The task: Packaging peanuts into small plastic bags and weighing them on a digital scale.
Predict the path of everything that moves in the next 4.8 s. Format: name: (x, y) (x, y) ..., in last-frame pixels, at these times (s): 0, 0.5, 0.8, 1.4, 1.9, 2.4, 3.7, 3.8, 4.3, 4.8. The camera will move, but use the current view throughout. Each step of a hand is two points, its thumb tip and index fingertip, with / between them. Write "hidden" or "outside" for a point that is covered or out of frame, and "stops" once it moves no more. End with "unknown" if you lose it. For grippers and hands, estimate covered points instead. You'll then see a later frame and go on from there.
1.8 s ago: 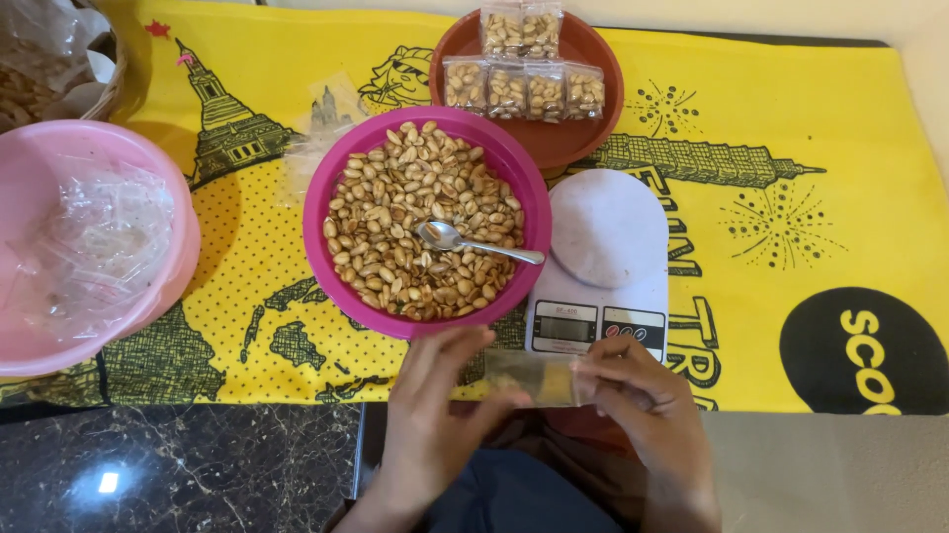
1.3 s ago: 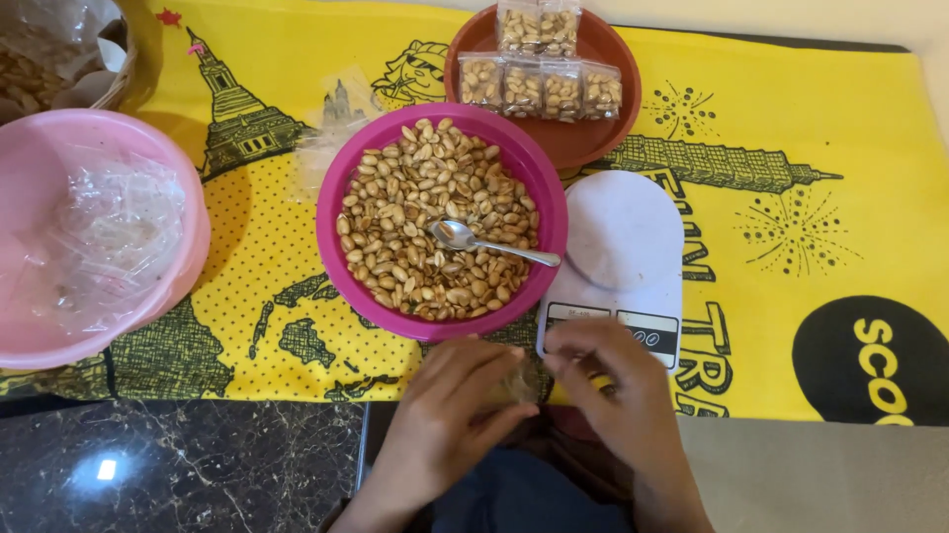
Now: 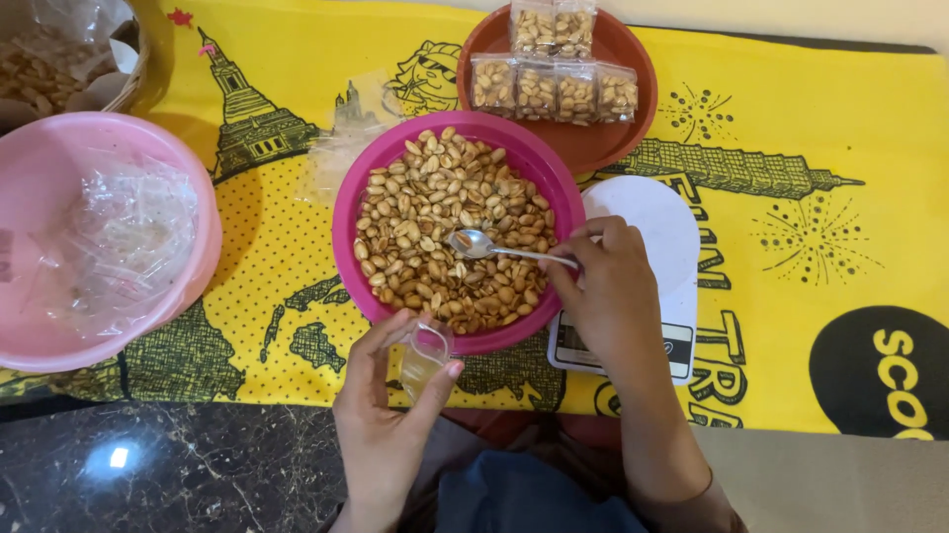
small clear plastic bag: (421, 360) (401, 354) (393, 353) (398, 357) (384, 335) (396, 328) (452, 322) (453, 325) (457, 330) (462, 332)
metal spoon: (507, 250) (480, 217) (481, 253) (521, 243) (503, 266) (515, 264) (515, 310) (500, 325) (494, 340) (489, 338)
left hand: (456, 369)/(406, 316) (438, 358)/(380, 321) (427, 353)/(372, 321) (432, 351)/(378, 320) (422, 333)/(365, 296) (435, 328)/(379, 291) (494, 338)/(446, 283) (498, 341)/(452, 290) (501, 343)/(454, 301) (498, 340)/(459, 306)
right hand: (548, 263)/(557, 250) (510, 233)/(498, 218) (512, 271)/(480, 257) (569, 253)/(551, 237) (539, 250)/(525, 241) (552, 246)/(538, 231) (554, 298)/(546, 271) (526, 321)/(516, 292) (531, 360)/(520, 323) (519, 364)/(502, 338)

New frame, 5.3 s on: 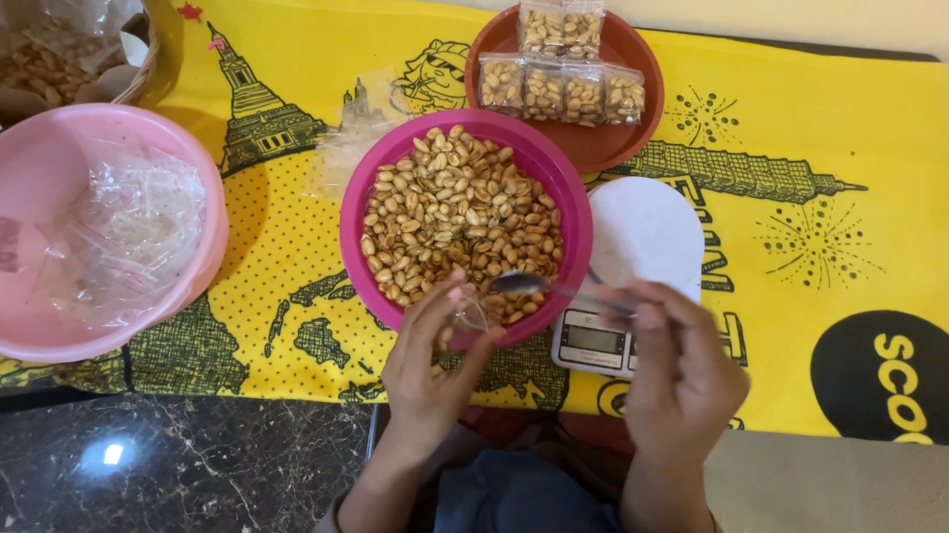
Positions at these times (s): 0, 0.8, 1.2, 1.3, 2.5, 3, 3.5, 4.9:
small clear plastic bag: (463, 318) (456, 313) (464, 312) (467, 310) (458, 320) (459, 325) (464, 320) (441, 313)
metal spoon: (564, 293) (557, 287) (585, 270) (587, 268) (495, 325) (511, 327) (510, 329) (545, 294)
left hand: (498, 331)/(456, 294) (483, 325)/(441, 286) (494, 328)/(453, 287) (498, 327)/(456, 286) (483, 330)/(447, 294) (495, 337)/(452, 295) (498, 336)/(456, 297) (476, 328)/(424, 288)
right hand: (644, 311)/(638, 288) (602, 268)/(593, 251) (636, 249)/(625, 231) (648, 242)/(635, 225) (529, 345)/(506, 330) (572, 346)/(546, 333) (558, 349)/(530, 342) (584, 279)/(571, 258)

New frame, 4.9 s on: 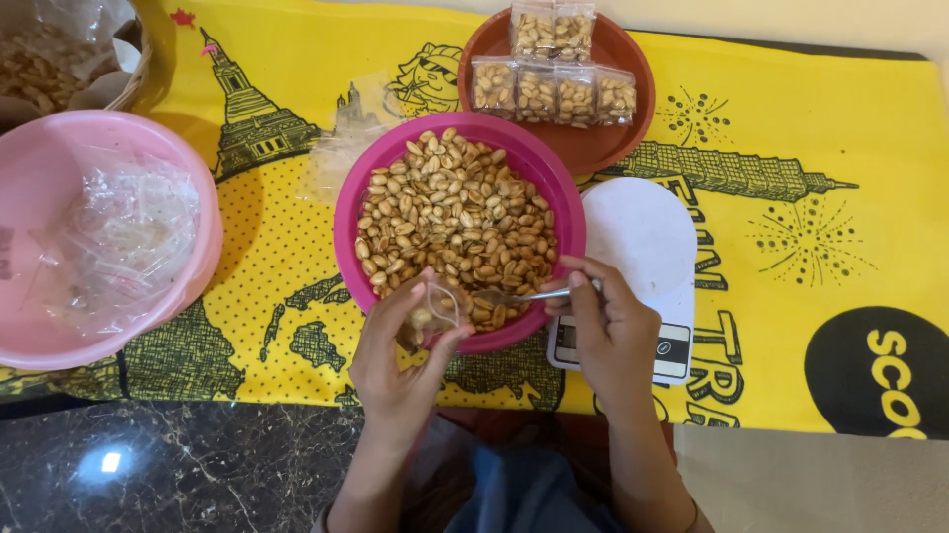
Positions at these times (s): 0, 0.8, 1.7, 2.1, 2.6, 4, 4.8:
small clear plastic bag: (434, 315) (454, 311) (436, 318) (442, 317) (444, 314) (441, 316) (455, 358)
metal spoon: (538, 295) (522, 302) (584, 260) (565, 265) (578, 263) (516, 307) (536, 339)
left hand: (470, 330)/(417, 290) (485, 331)/(437, 285) (474, 327)/(425, 289) (478, 326)/(430, 290) (479, 324)/(434, 289) (418, 350)/(397, 342) (441, 388)/(422, 337)
right hand: (576, 279)/(563, 258) (556, 304)/(553, 270) (621, 272)/(615, 255) (605, 261)/(598, 242) (627, 251)/(619, 234) (549, 314)/(543, 282) (596, 342)/(586, 319)

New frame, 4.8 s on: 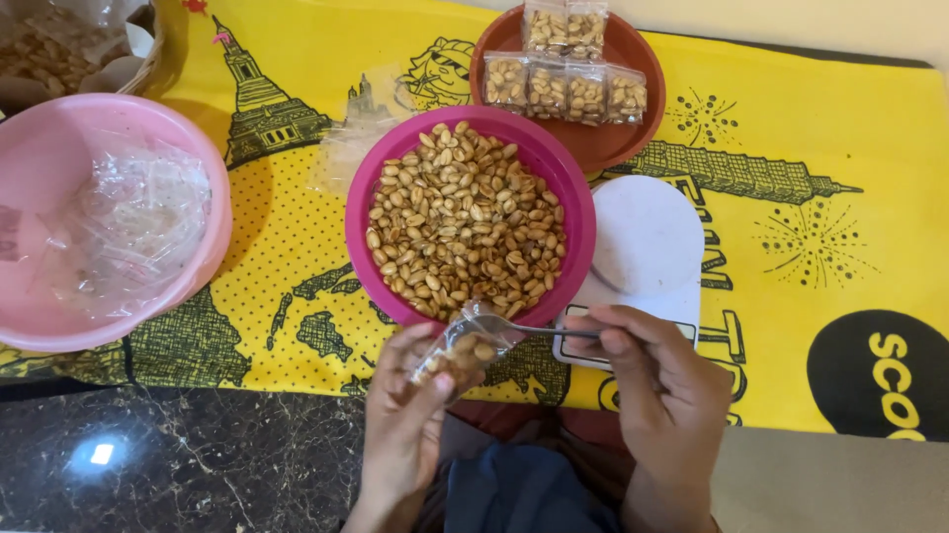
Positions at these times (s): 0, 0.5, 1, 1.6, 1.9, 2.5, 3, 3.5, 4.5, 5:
small clear plastic bag: (464, 349) (506, 354) (510, 351) (517, 364) (516, 372) (508, 392) (507, 401) (502, 398) stops
metal spoon: (549, 330) (609, 342) (604, 349) (593, 360) (591, 358) (530, 273) (527, 269) (576, 288) (570, 356) (567, 357)
left hand: (450, 378)/(431, 327) (508, 376)/(507, 340) (515, 368)/(523, 349) (527, 380)/(517, 358) (531, 388)/(509, 371) (481, 355)/(537, 355) (481, 360)/(541, 358) (482, 353)/(536, 359) (480, 347)/(540, 364) (476, 346)/(537, 374)
right hand: (609, 334)/(598, 312) (713, 358)/(703, 346) (687, 367)/(677, 354) (683, 367)/(672, 353) (685, 363)/(675, 348) (578, 272)/(564, 254) (567, 253)/(558, 233) (628, 264)/(621, 248) (630, 346)/(619, 321) (648, 361)/(634, 342)

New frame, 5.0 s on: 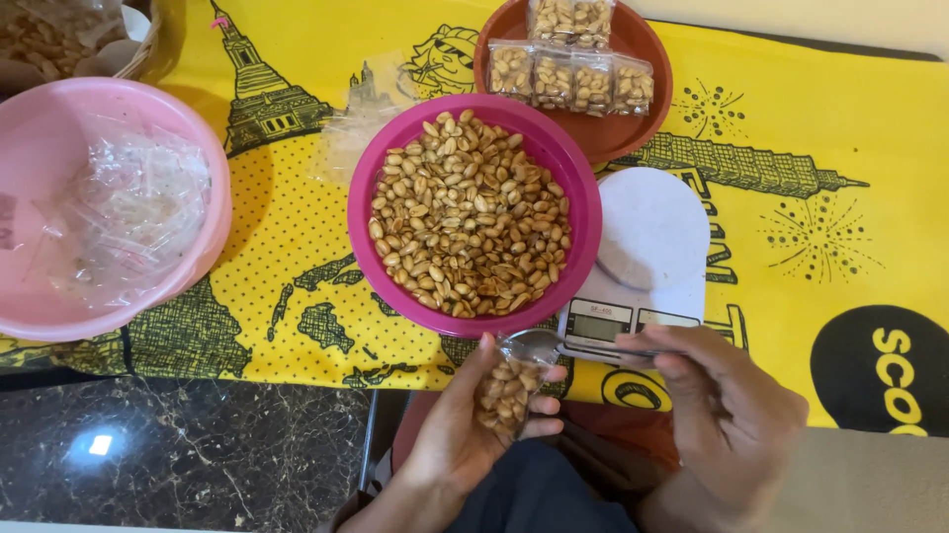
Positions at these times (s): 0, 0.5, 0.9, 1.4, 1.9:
small clear plastic bag: (510, 389) (511, 388) (521, 389) (549, 400) (633, 402)
metal spoon: (581, 348) (586, 346) (604, 278) (547, 266) (550, 264)
left hand: (487, 337)/(549, 365) (488, 335)/(546, 361) (508, 355)/(558, 348) (562, 385)/(593, 398) (624, 390)/(635, 391)
right hand: (668, 351)/(653, 332) (672, 344)/(659, 321) (658, 289)/(655, 269) (618, 322)/(612, 296) (660, 394)/(645, 364)

